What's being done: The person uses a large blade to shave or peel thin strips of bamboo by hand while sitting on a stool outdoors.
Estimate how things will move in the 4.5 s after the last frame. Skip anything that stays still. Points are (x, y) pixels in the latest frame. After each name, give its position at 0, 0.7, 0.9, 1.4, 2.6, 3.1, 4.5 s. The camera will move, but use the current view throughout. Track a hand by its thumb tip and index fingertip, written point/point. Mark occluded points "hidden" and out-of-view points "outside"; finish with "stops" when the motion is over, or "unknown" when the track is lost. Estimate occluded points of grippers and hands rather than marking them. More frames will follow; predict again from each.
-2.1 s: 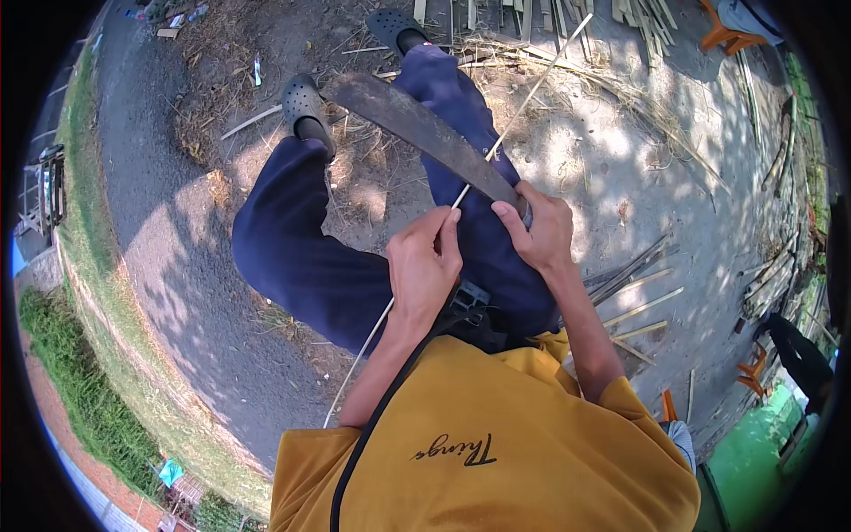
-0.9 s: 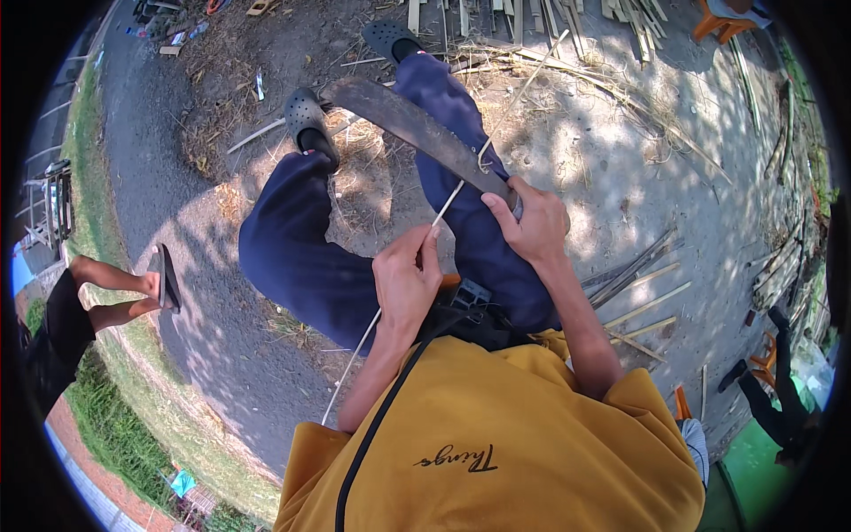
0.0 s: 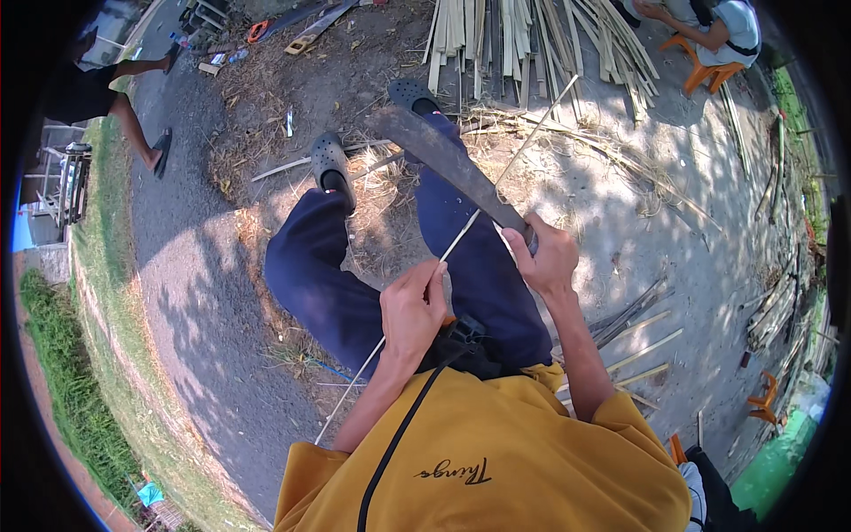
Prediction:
large curved machete: (459, 170) (465, 174) (497, 138) (490, 129) (512, 133) (561, 221) (564, 228)
thin bamboo strip: (443, 259) (435, 256) (430, 264) (414, 277) (332, 246) (426, 218) (398, 148)
left hand: (438, 263)/(437, 260) (430, 270)/(428, 270) (427, 273)/(424, 274) (407, 293)/(406, 292) (328, 259)/(331, 265) (474, 228)/(428, 205) (424, 160)/(385, 160)
right hand: (496, 233)/(520, 229) (506, 212)/(524, 216) (522, 196)/(538, 203) (521, 159)/(539, 169) (534, 176)/(543, 187) (560, 240)/(567, 255) (566, 247)/(567, 269)

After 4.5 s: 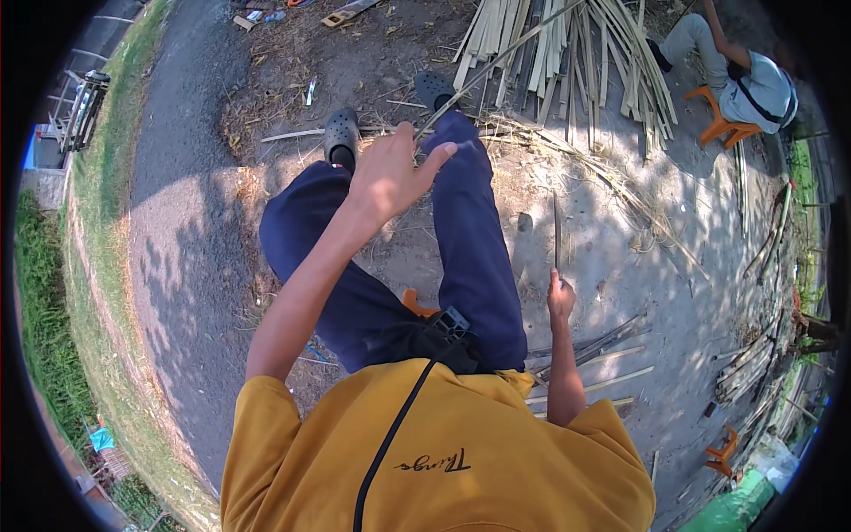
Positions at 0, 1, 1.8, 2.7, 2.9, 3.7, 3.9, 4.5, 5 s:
large curved machete: (557, 246) (610, 235) (591, 199) (494, 197) (477, 203) (470, 188) (467, 187) (464, 189) (483, 178)
thin bamboo strip: (419, 134) (461, 208) (453, 193) (486, 213) (466, 222) (470, 220) (470, 220) (472, 224) (482, 223)
left hand: (441, 150)/(404, 143) (485, 215)/(465, 214) (457, 193)/(469, 202) (487, 212)/(486, 232) (475, 213)/(475, 230) (473, 217)/(467, 237) (474, 216)/(467, 233) (481, 221)/(480, 228) (487, 222)/(479, 231)
right hand: (555, 265)/(552, 287) (568, 261)/(573, 267) (572, 264)/(572, 253) (528, 258)/(536, 230) (518, 257)/(526, 224) (495, 232)/(519, 221) stops

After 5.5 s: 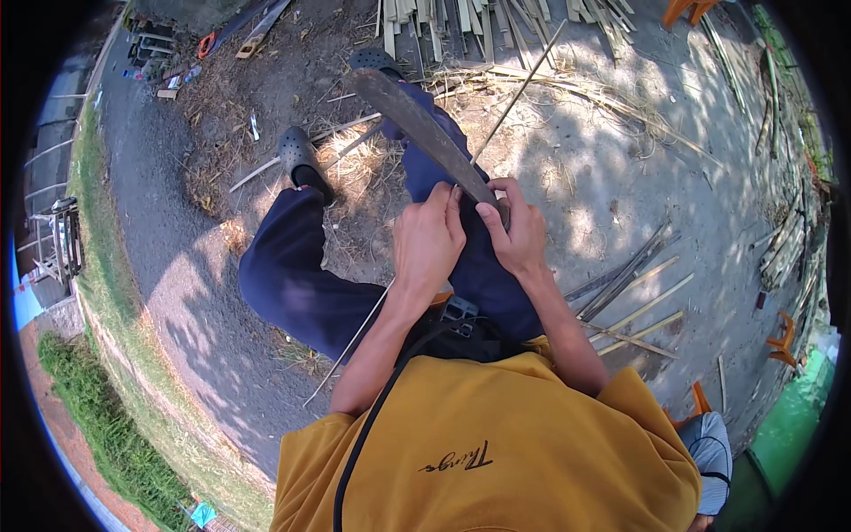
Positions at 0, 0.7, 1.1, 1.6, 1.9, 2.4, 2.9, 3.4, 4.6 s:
large curved machete: (439, 146) (466, 121) (455, 130) (456, 128) (451, 131) (435, 147) (435, 146) (434, 145) (423, 158)
thin bamboo strip: (449, 197) (444, 229) (447, 207) (447, 208) (445, 211) (447, 193) (445, 197) (447, 202) (440, 213)
right hand: (475, 200)/(491, 183) (485, 185)/(498, 178) (485, 193)/(500, 182) (485, 191)/(498, 182) (482, 192)/(496, 182) (474, 198)/(491, 183) (473, 199)/(490, 185) (476, 197)/(493, 183) (470, 202)/(490, 185)

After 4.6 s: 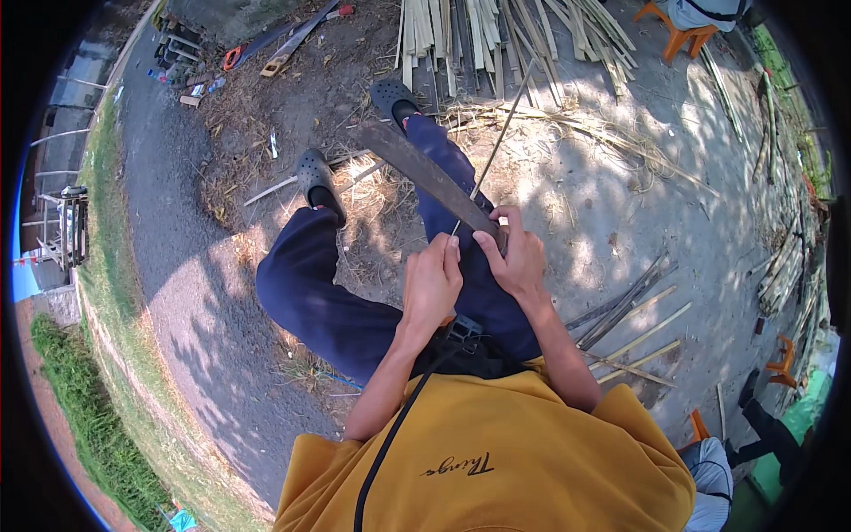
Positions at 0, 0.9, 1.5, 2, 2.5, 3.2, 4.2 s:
large curved machete: (439, 185) (452, 167) (447, 173) (436, 182) (459, 170) (442, 184) (556, 207)
thin bamboo strip: (452, 235) (463, 227) (459, 217) (447, 223) (447, 244) (450, 224) (269, 190)
left hand: (456, 228)/(455, 244) (463, 225)/(461, 239) (462, 221)/(456, 230) (451, 222)/(444, 233) (453, 238)/(448, 247) (451, 219)/(453, 233) (270, 180)/(275, 190)
right hand: (479, 226)/(498, 212) (485, 221)/(501, 212) (483, 223)/(501, 213) (478, 227)/(498, 214) (483, 219)/(503, 209) (481, 225)/(500, 212) (553, 249)/(565, 239)

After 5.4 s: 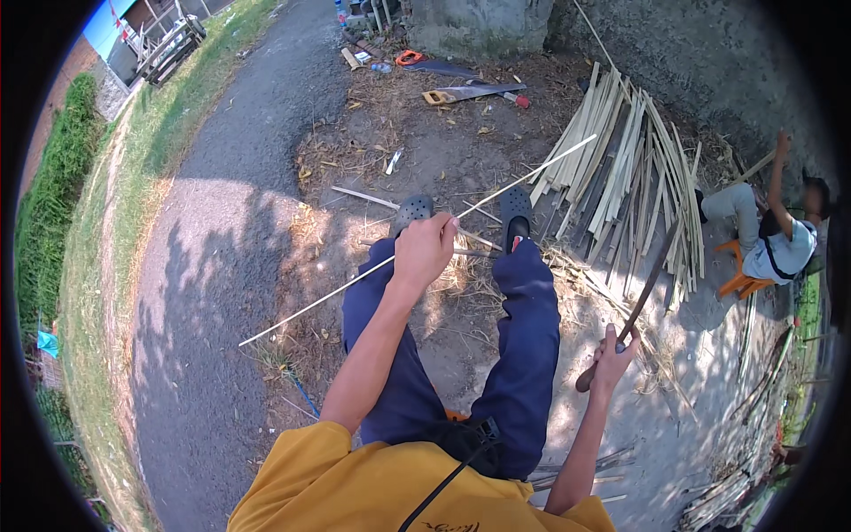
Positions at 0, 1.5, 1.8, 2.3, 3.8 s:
large curved machete: (642, 299) (611, 278) (557, 283) (530, 294) (538, 303)
thin bamboo strip: (425, 239) (514, 327) (522, 316) (515, 311) (524, 311)
left hand: (455, 217)/(450, 225) (539, 298)/(542, 309) (542, 290)/(547, 305) (524, 305)/(528, 315) (526, 309)/(524, 312)
right hand: (612, 325)/(627, 322) (623, 340)/(638, 301) (593, 329)/(604, 288) (557, 322)/(571, 306) (555, 328)/(570, 314)

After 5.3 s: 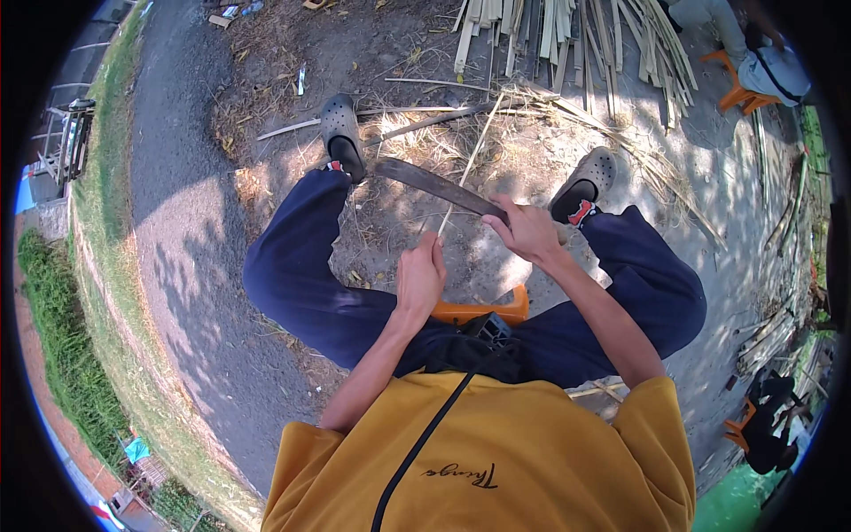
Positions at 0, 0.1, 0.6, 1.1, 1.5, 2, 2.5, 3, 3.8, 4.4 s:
large curved machete: (455, 194) (470, 173) (465, 167) (551, 67) (468, 186) (453, 212) (451, 210) (449, 201) (452, 190) (465, 161)
thin bamboo strip: (437, 237) (436, 249) (429, 258) (420, 252) (461, 216) (457, 227) (462, 231) (463, 225) (467, 217) (472, 217)
left hand: (436, 241)/(436, 242) (434, 252)/(437, 252) (429, 262)/(429, 263) (424, 246)/(431, 250) (464, 202)/(479, 218) (461, 212)/(465, 232) (466, 215)/(467, 234) (465, 213)/(471, 231) (470, 207)/(477, 227) (472, 213)/(475, 232)
right hand: (491, 211)/(498, 195) (499, 192)/(509, 175) (502, 186)/(510, 167) (578, 108)/(587, 89) (514, 213)/(525, 162) (497, 236)/(508, 185) (495, 239)/(508, 190) (496, 231)/(502, 183) (498, 220)/(507, 173) (508, 194)/(521, 153)

